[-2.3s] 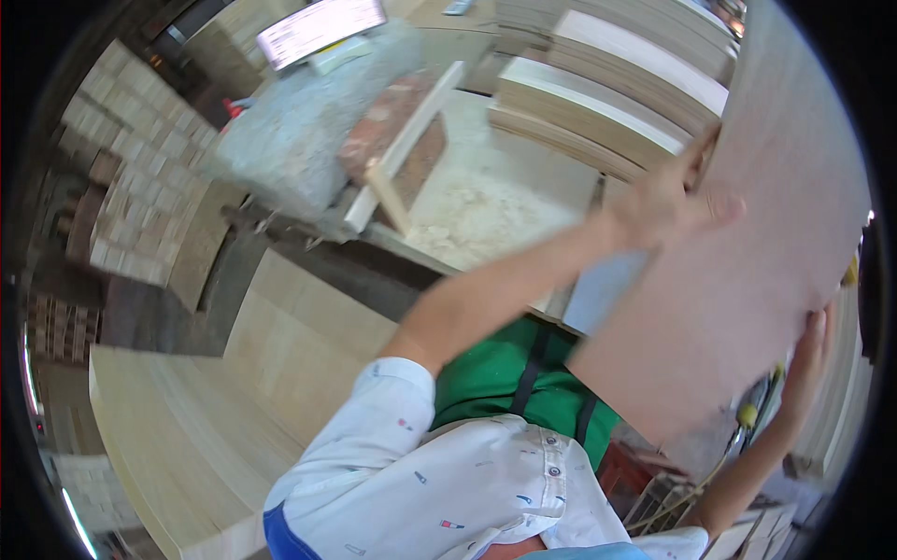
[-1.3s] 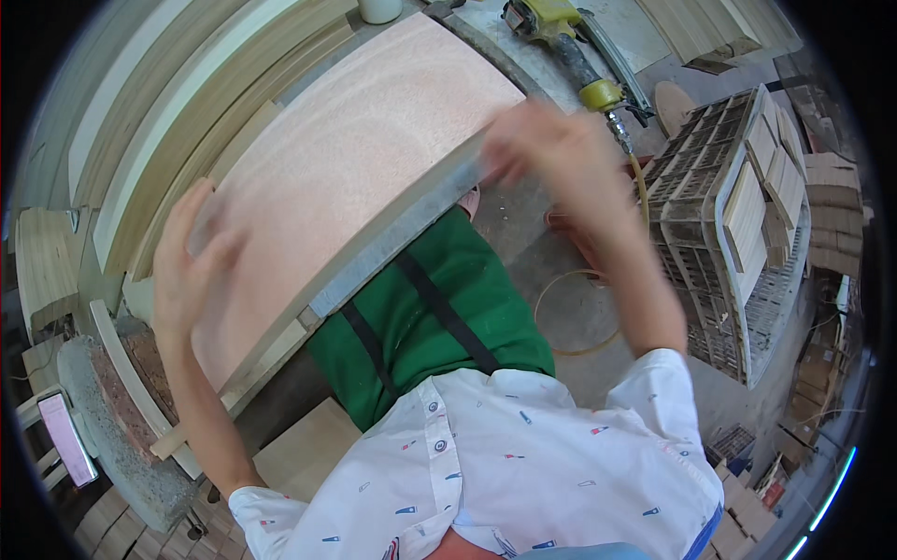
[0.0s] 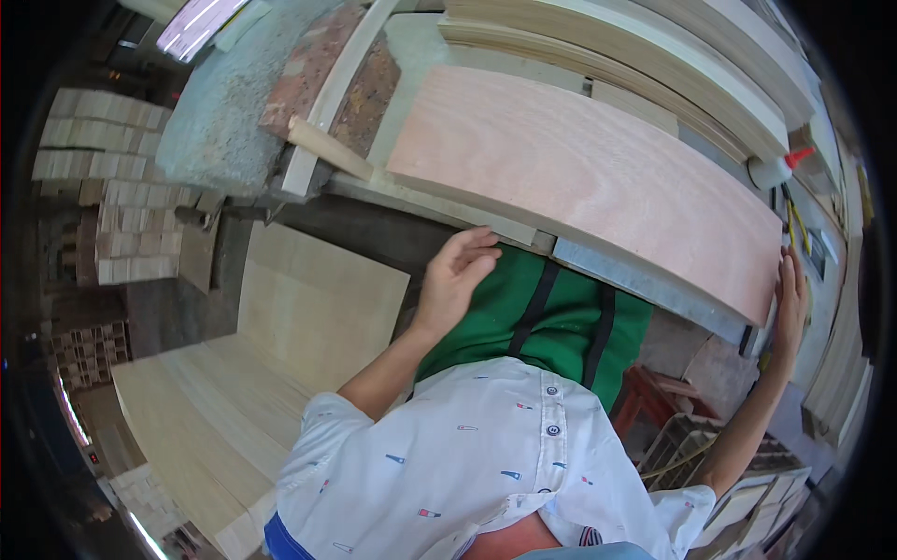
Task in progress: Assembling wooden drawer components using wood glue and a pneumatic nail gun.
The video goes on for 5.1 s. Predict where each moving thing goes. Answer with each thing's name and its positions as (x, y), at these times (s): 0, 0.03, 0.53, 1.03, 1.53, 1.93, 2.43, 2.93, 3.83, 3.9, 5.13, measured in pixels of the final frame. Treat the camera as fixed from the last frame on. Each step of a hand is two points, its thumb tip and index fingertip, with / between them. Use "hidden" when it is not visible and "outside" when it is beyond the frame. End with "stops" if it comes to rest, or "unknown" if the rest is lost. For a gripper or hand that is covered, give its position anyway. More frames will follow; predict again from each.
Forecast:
wooden drawer box with pinkish plywood bottom: (596, 175) (596, 173) (599, 190) (601, 202) (657, 165) (697, 73) (170, 392) (131, 528) (155, 492) (154, 492) (137, 455)
left hand: (476, 251)/(475, 225) (485, 253)/(482, 224) (543, 272)/(536, 250) (606, 305)/(605, 276) (660, 322)/(670, 283) (668, 400)/(693, 301) (171, 462)/(184, 436) unknown
right hand: (793, 263)/(793, 249) (791, 258)/(789, 244) (771, 234)/(769, 219) (765, 303)/(760, 286) (740, 355)/(732, 344) (799, 324)/(791, 284) (328, 316)/(304, 269) (385, 329)/(372, 321) (465, 297)/(455, 297) (466, 297)/(456, 297) (475, 309)/(467, 305)

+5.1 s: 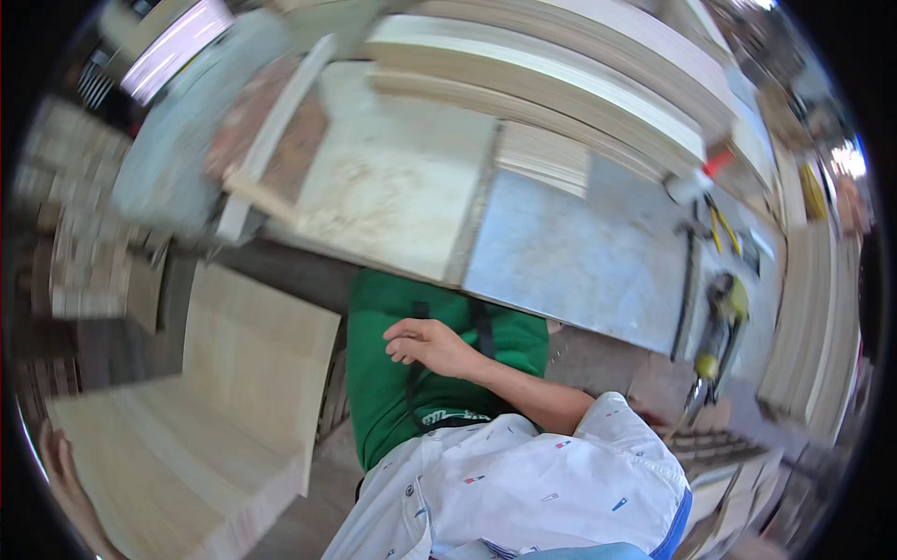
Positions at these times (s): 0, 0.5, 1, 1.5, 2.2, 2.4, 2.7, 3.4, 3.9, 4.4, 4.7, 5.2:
long pale wooden plank: (554, 70) (554, 70) (556, 71) (538, 64) (531, 79) (487, 135) (470, 149) (471, 170) (588, 209) (579, 202) (578, 201) (606, 220)
small wooden end panel: (544, 154) (544, 154) (533, 155) (551, 157) (681, 322) (684, 340) (677, 326) (673, 314) (653, 306) (639, 287) stops
left hand: (67, 444)/(50, 423) (429, 110)/(431, 77) (556, 103)/(571, 58) (570, 100)/(580, 59) (591, 159)/(635, 129) (535, 206)/(589, 173) (493, 209)/(544, 169) (487, 230)/(535, 178) (455, 224)/(522, 164) (451, 221)/(515, 159) (451, 222)/(511, 158) (522, 275)/(566, 176)
right hand: (395, 343)/(388, 340) (688, 195)/(683, 185) (535, 182)/(534, 136) (559, 189)/(554, 132) (671, 352)/(685, 311) (685, 371)/(701, 327) (677, 354)/(693, 312) (683, 336)/(693, 304) (662, 322)/(683, 256) (649, 302)/(669, 234) stops

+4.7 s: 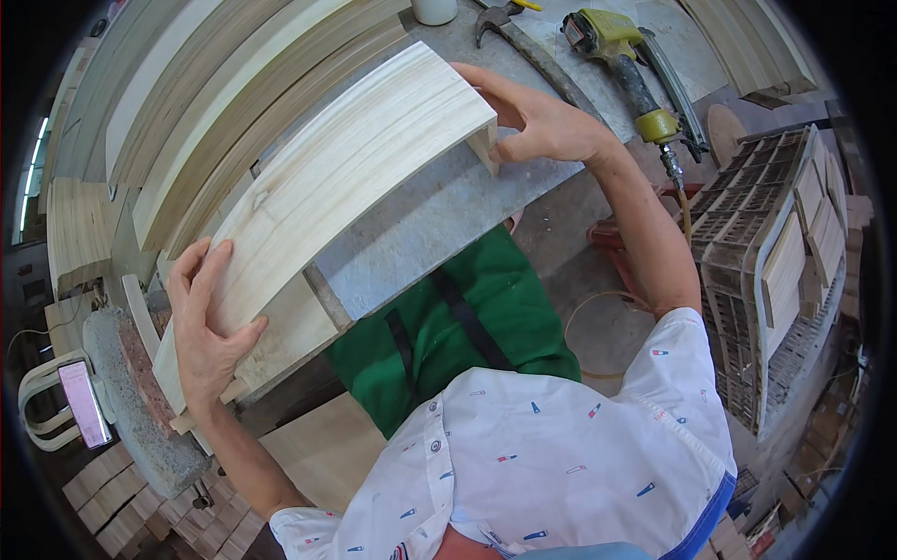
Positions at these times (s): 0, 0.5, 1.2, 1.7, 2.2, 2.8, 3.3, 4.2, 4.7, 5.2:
long pale wooden plank: (320, 175) (324, 180) (314, 184) (301, 191) (290, 198) (275, 223) (261, 242) (262, 242) (266, 242) (330, 194)
small wooden end panel: (485, 146) (487, 149) (482, 150) (483, 152) (482, 152) (496, 155) (489, 160) (488, 165) (490, 164) (497, 147)
yellow-green pneumatic nail gun: (625, 67) (625, 67) (625, 67) (625, 67) (625, 67) (631, 65) (676, 32) (682, 129) (680, 132) (697, 109)
left hand: (260, 328)/(227, 246) (309, 329)/(249, 213) (467, 154)/(492, 118) (466, 155)/(491, 121) (467, 155)/(490, 125) (469, 148)/(485, 113) (475, 138)/(492, 112) (479, 140)/(485, 68) (479, 139)/(481, 78) (417, 91)/(437, 42)
right hand: (500, 151)/(445, 66) (501, 157)/(445, 70) (493, 156)/(442, 80) (493, 159)/(440, 85) (491, 160)/(441, 80) (605, 65)/(623, 40) (652, 22)/(665, 31) (670, 137)/(674, 110) (652, 146)/(674, 127) (696, 121)/(684, 88)

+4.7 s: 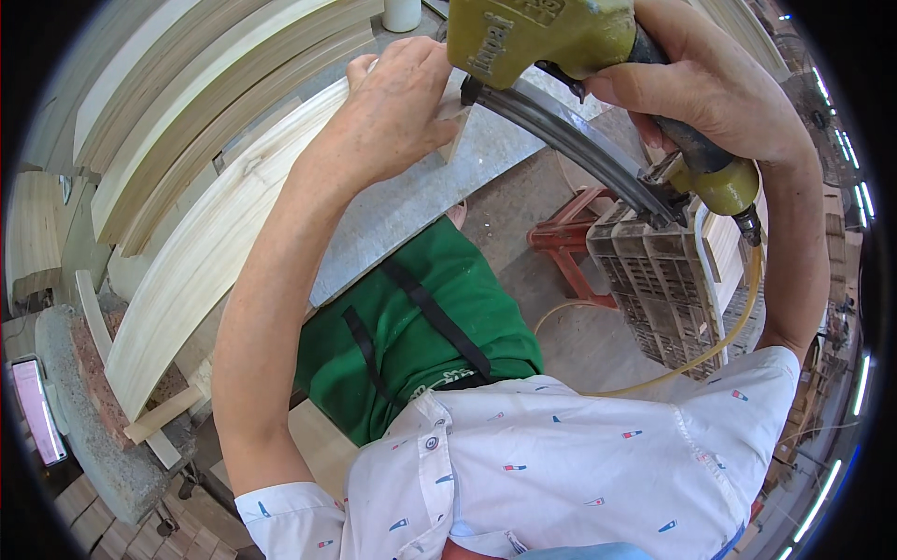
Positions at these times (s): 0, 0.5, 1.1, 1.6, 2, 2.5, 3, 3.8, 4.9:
long pale wooden plank: (238, 210) (316, 152) (347, 120) (342, 128) (337, 129) (297, 175) (297, 192) (289, 194) (195, 270)
small wooden end panel: (454, 140) (462, 123) (442, 101) (440, 104) (444, 98) hidden hidden hidden (382, 90)
yellow-green pneumatic nail gun: (617, 81) (645, 56) (611, 93) (612, 99) (611, 70) outside outside outside (491, 39)
left hand: (446, 118)/(450, 67) (398, 72)/(416, 36) (387, 82)/(400, 63) (386, 82)/(396, 63) (400, 75)/(404, 59) (408, 71)/(408, 58) (410, 70)/(397, 64) (407, 70)/(393, 61) (201, 301)/(214, 271)
right hand: (598, 88)/(612, 84) (629, 87)/(619, 70) (620, 113)/(618, 106) (620, 121)/(619, 109) (624, 103)/(614, 89) (570, 2)/outside outside (561, 34)/(553, 23) (541, 62)/(549, 37)

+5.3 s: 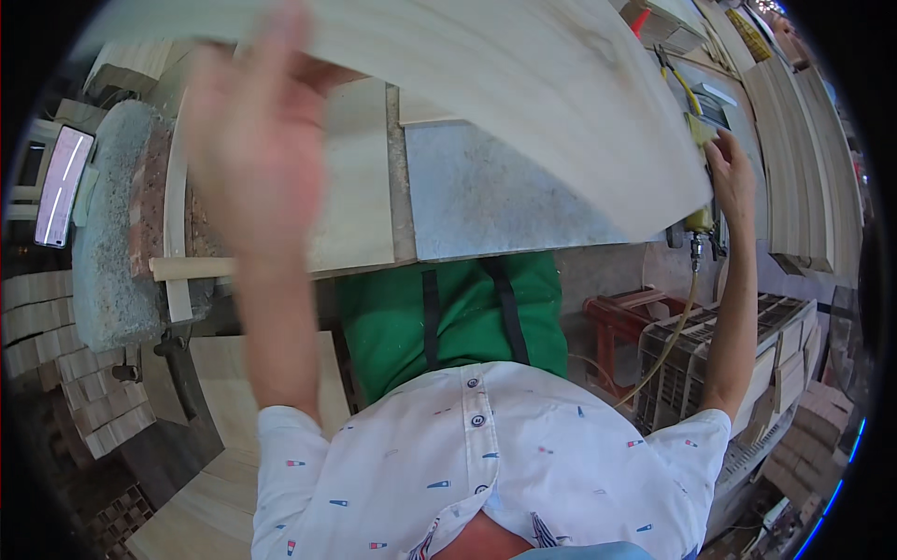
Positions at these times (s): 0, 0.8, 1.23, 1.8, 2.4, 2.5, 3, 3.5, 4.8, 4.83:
long pale wooden plank: (448, 63) (366, 70) (384, 117) (376, 150) (382, 158) (383, 161) (397, 145) (410, 148) (468, 121) (468, 121)
small wooden end panel: hidden hidden (194, 249) (202, 256) (207, 265) (208, 265) (207, 245) hidden (282, 229) (282, 229)
small wooden end panel: (425, 109) (438, 136) (597, 201) (635, 211) (643, 204) (642, 203) (640, 209) (637, 196) hidden hidden
left hand: (239, 29)/(273, 23) outside/(373, 8) (417, 59)/(394, 76) (422, 96)/(390, 117) (421, 111)/(402, 123) (423, 113)/(406, 125) (434, 100)/(416, 109) (390, 106)/(381, 116) (361, 96)/(335, 121) (361, 96)/(335, 120)
right hand: (704, 141)/(713, 129) (507, 150)/(478, 93) (623, 233)/(622, 161) (651, 231)/(651, 195) (653, 226)/(652, 192) (653, 225)/(652, 192) (659, 231)/(657, 202) (646, 229)/(645, 185) unknown

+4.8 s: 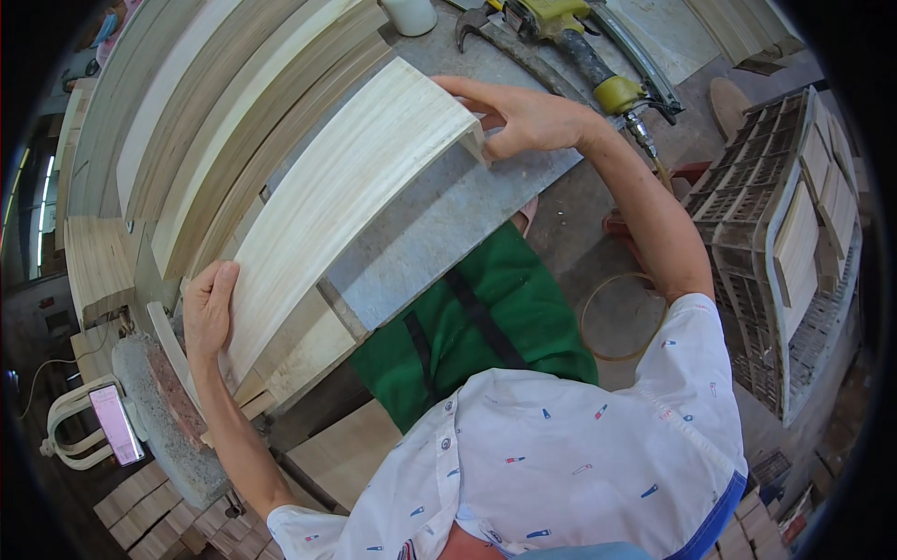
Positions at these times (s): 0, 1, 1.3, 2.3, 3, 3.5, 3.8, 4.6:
long pale wooden plank: (322, 196) (290, 216) (276, 227) (268, 256) (266, 275) (267, 274) (268, 275) (347, 168)
small wooden end panel: (249, 385) hidden hidden (228, 409) (234, 412) (233, 411) (233, 411) hidden
small wooden end panel: hidden (468, 143) (470, 144) (470, 149) (471, 154) (470, 158) (471, 161) (452, 113)
yellow-green pneumatic nail gun: (582, 49) (582, 49) (582, 49) (612, 9) (633, 99) (615, 105) (620, 110) (570, 89)
left hand: (227, 262)/(232, 284) (455, 150)/(463, 116) (456, 146)/(467, 115) (462, 138)/(468, 105) (462, 133)/(453, 55) (465, 132)/(447, 75) (466, 133)/(448, 69) (396, 103)/(404, 71)

